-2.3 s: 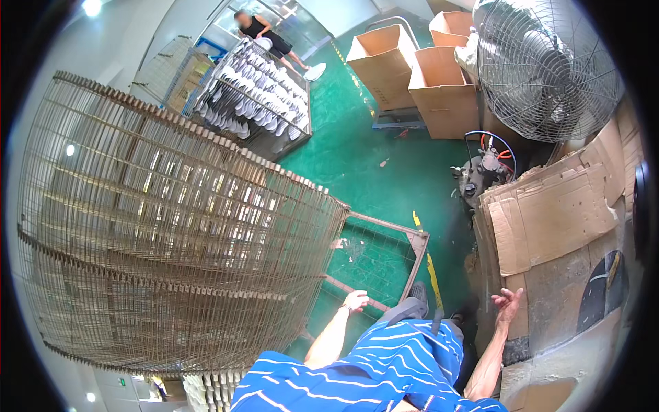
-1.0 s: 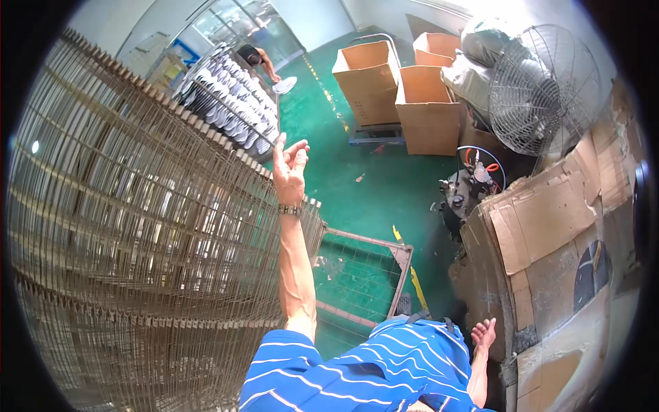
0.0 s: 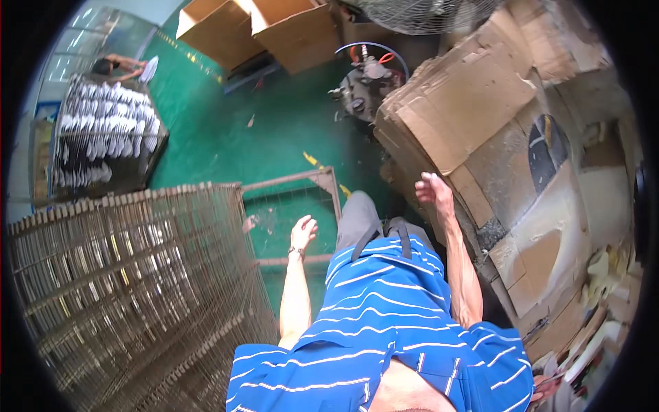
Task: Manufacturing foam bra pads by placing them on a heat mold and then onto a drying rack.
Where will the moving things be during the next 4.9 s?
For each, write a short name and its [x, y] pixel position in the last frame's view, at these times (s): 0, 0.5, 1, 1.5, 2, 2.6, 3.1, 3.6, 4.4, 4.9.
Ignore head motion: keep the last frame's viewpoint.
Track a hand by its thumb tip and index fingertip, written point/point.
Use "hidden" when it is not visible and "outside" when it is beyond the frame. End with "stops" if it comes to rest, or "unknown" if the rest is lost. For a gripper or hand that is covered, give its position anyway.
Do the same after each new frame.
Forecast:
stack of brown and white fabric pieces: hidden [285, 20] [285, 20] [285, 20] [298, 40] [301, 42] [299, 39] [289, 22] [273, 33] [279, 30]
left hand: [313, 221]/[309, 216] [286, 191]/[284, 190] [223, 71]/[228, 73] [270, 25]/[272, 32] [288, 46]/[289, 62] [292, 50]/[292, 67] [293, 49]/[291, 56] [290, 30]/[291, 35] [272, 20]/[269, 29] [262, 4]/[259, 20]
right hand: [434, 176]/[423, 175] [352, 117]/[349, 122] [277, 66]/[281, 71] [292, 43]/[294, 48] [296, 52]/[307, 53] [296, 47]/[306, 48] [298, 47]/[304, 47] [290, 12]/[296, 13] [278, 35]/[289, 43] [285, 30]/[296, 39]

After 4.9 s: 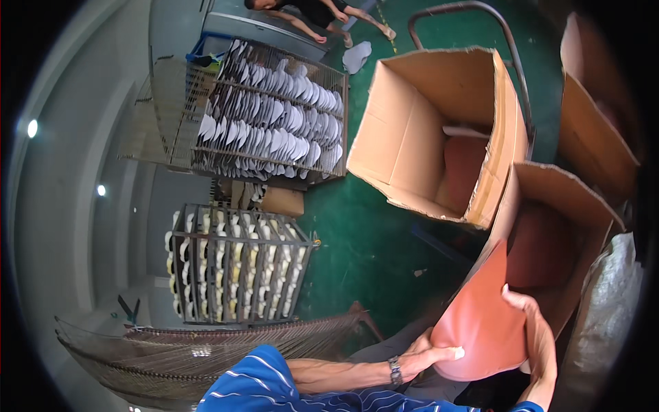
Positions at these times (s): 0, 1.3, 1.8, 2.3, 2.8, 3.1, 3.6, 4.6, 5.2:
stack of brown and white fabric pieces: [482, 324] outside outside outside outside outside outside outside outside
left hand: [461, 351]/[456, 325] outside outside outside outside outside outside outside outside
right hand: [510, 291]/[517, 290] outside outside outside outside outside outside outside outside

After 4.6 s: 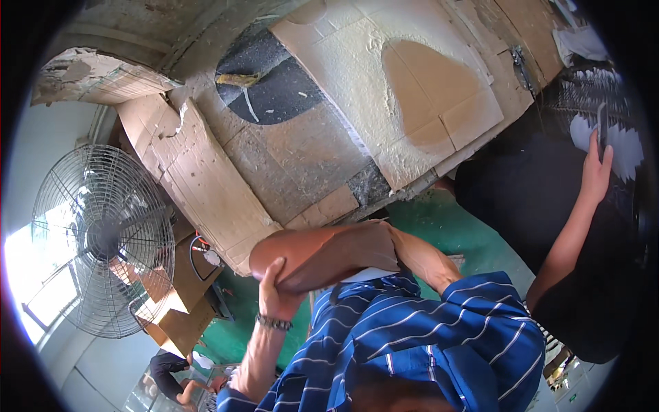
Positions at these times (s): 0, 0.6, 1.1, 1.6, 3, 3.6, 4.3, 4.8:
stack of brown and white fabric pieces: [324, 257] [341, 203] [329, 209] [319, 205] [329, 284] [358, 348] [417, 243] [456, 198]
left hand: [278, 259]/[292, 253] [301, 186]/[309, 186] [301, 184]/[312, 184] [272, 205]/[304, 211] unknown
right hand: [382, 211]/[376, 213] [402, 219]/[405, 221] [335, 214]/[311, 169] [333, 208]/[319, 174] [347, 311]/[340, 278] [388, 386]/[407, 339] [472, 293]/[480, 241] [537, 206]/[520, 147]

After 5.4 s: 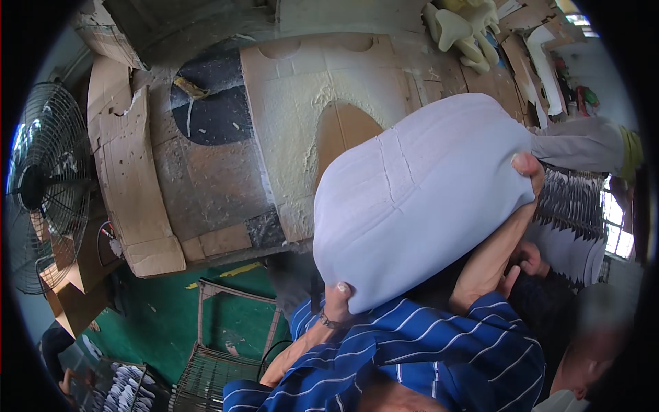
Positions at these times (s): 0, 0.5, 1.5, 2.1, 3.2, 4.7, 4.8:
stack of brown and white fabric pieces: [417, 201] [413, 190] [363, 156] [357, 155] [363, 152] [353, 147] [358, 150]
left hand: [337, 286]/[352, 258] [355, 281]/[359, 257] [356, 200]/[339, 198] [342, 194]/[342, 190] [341, 190]/[341, 189] [325, 190]/[338, 181] [326, 193]/[337, 183]
right hand: [504, 176]/[485, 157] [484, 148]/[469, 142] [370, 97]/[369, 107] [359, 104]/[380, 95] [445, 191]/[420, 171] [447, 228]/[445, 220] [444, 220]/[442, 212]

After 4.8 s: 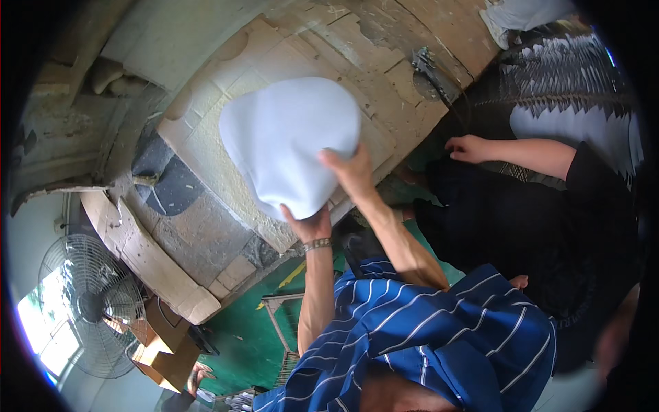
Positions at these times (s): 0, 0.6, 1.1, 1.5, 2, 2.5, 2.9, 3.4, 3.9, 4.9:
left hand: [276, 205]/[290, 184] [292, 201]/[306, 185] [281, 203]/[264, 214] [296, 192]/[262, 178] [325, 188]/[290, 165] [284, 206]/[251, 191] [268, 297]/[263, 286] [257, 314]/[249, 308] [339, 347]/[337, 344] outside
right hand: [436, 156]/[432, 147] [340, 151]/[348, 139] [333, 152]/[345, 135] [339, 150]/[353, 132] [329, 137]/[327, 128] [338, 121]/[323, 133] [270, 239]/[266, 243] [285, 303]/[289, 299] [292, 299]/[296, 293] [272, 279]/[273, 277]

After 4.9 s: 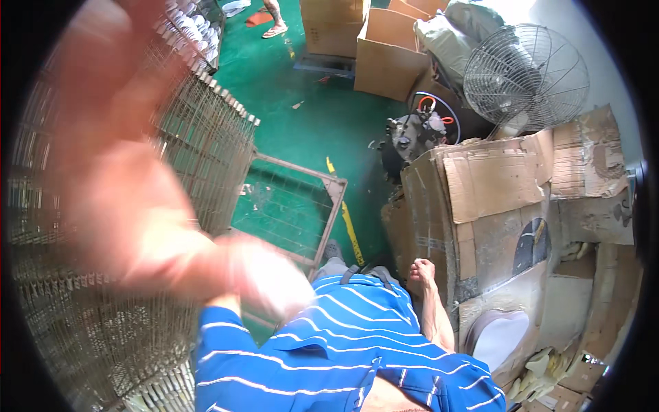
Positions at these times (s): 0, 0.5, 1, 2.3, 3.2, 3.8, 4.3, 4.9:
single white fabric piece: hidden hidden hidden [497, 336] [497, 336] [497, 336] [502, 336] [479, 297]
left hand: [280, 207]/[240, 113] [531, 287]/[623, 221] [510, 225]/[586, 108] [319, 235]/[324, 218] [330, 232]/[329, 223] [347, 246]/[344, 236] [462, 313]/[457, 313] [468, 308]/[468, 298]
right hand: [415, 260]/[414, 260] [430, 250]/[427, 257] [421, 252]/[418, 256] [411, 287]/[405, 287] [446, 307]/[445, 307] [472, 333]/[475, 340] [483, 340]/[483, 343] [469, 312]/[472, 309]

